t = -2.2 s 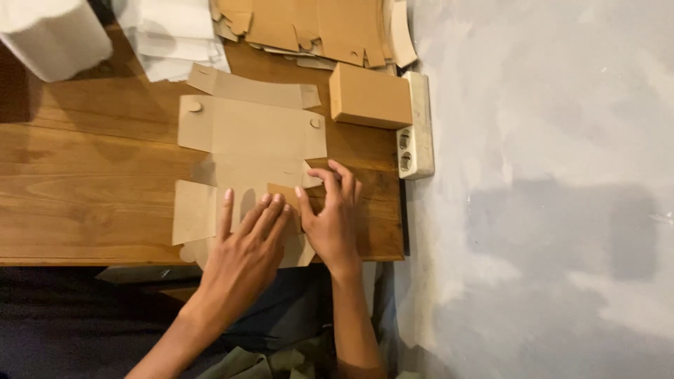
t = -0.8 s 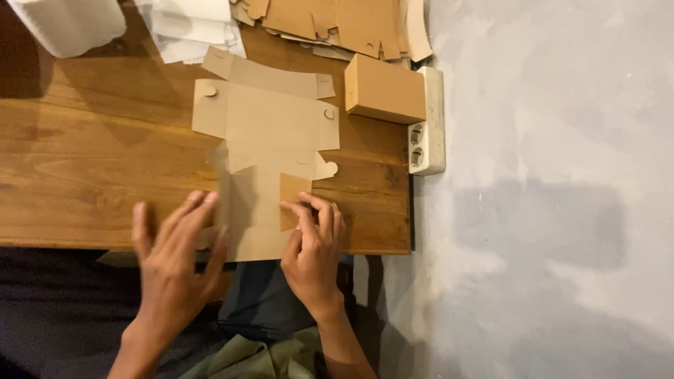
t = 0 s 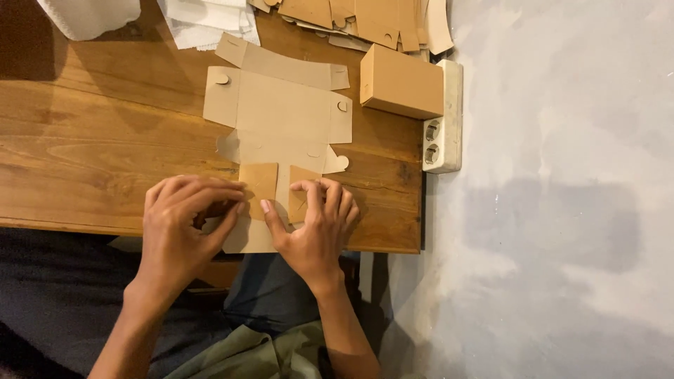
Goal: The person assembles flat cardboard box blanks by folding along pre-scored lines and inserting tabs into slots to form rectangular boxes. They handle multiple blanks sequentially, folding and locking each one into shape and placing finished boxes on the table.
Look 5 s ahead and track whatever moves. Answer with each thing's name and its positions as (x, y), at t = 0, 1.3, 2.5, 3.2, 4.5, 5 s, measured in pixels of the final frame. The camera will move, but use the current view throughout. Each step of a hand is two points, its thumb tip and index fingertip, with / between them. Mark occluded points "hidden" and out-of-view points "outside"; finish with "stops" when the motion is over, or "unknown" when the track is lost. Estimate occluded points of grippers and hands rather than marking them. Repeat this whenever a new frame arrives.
flat brown cardboard box blank: (281, 148) (281, 150) (282, 150) (280, 149) (281, 148) (283, 175)
left hand: (240, 205)/(241, 201) (235, 194)/(184, 128) (235, 189)/(195, 124) (235, 199)/(202, 139) (237, 208)/(266, 197) (223, 226)/(231, 231)
right hand: (264, 203)/(294, 192) (265, 205)/(294, 193) (268, 204)/(294, 191) (268, 203)/(293, 191) (326, 203)/(304, 187) (339, 225)/(320, 191)

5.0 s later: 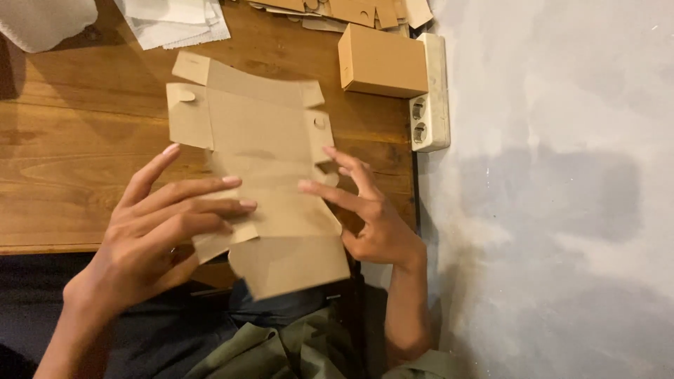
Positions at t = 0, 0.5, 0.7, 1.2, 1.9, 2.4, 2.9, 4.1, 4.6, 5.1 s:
flat brown cardboard box blank: (269, 174) (282, 259) (271, 248) (259, 202) stops
left hand: (212, 233)/(222, 237) (152, 258)/(110, 247) (160, 186)/(133, 181) (263, 195)/(217, 135) (292, 206)/(282, 154) (291, 210)/(278, 160) (290, 210)/(279, 161) (290, 211)/(277, 162) stops
right hand: (333, 217)/(309, 185) (391, 241)/(396, 232) (361, 194)/(364, 172) (306, 167)/(308, 164) (296, 170)/(298, 161) (297, 176)/(300, 176) (295, 145)/(313, 147) (295, 137)/(315, 128) (296, 177)/(312, 169) (296, 147)/(308, 151)

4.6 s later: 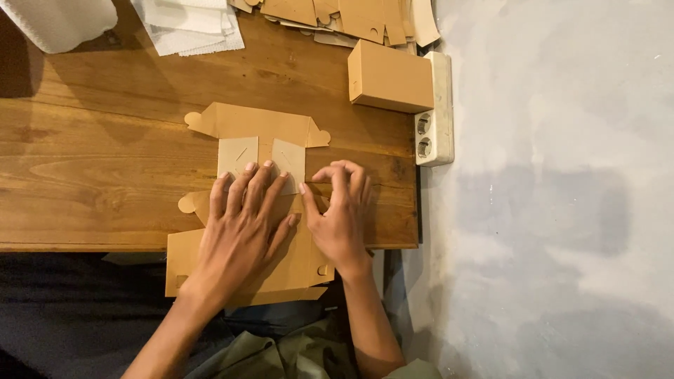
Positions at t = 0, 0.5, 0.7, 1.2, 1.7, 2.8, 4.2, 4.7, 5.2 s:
left hand: (295, 217)/(282, 174) (296, 218)/(284, 173) (295, 218)/(283, 173) (294, 217)/(282, 173) (296, 218)/(284, 173) (294, 218)/(281, 172) (217, 147)/(188, 113) (218, 188)/(185, 160) (217, 152)/(187, 119)
right hand: (302, 185)/(319, 179) (303, 156)/(315, 160) (303, 144)/(315, 150) (303, 185)/(316, 187) (303, 160)/(320, 161) (303, 161)/(315, 156) (246, 213)/(244, 172) stops

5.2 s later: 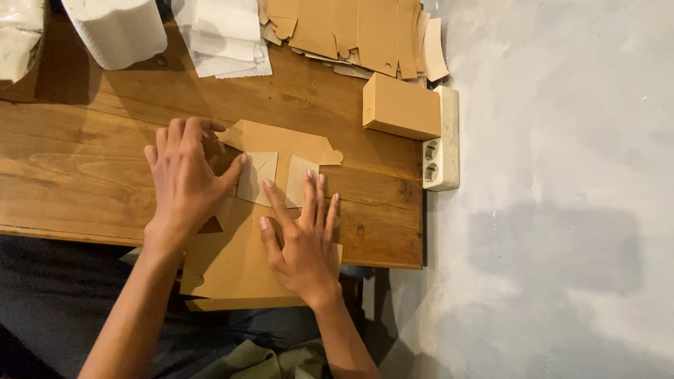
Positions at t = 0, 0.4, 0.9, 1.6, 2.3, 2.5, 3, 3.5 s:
left hand: (240, 164)/(218, 132) (238, 192)/(219, 161) (239, 185)/(220, 156) (242, 183)/(221, 157) (241, 168)/(226, 138) (240, 165)/(227, 136) (238, 195)/(221, 170) (245, 189)/(223, 187)
right hand: (263, 219)/(264, 181) (264, 219)/(265, 182) (265, 220)/(266, 182) (264, 220)/(266, 183) (264, 220)/(265, 183) (265, 220)/(265, 182) (264, 221)/(266, 184) (278, 221)/(291, 177)

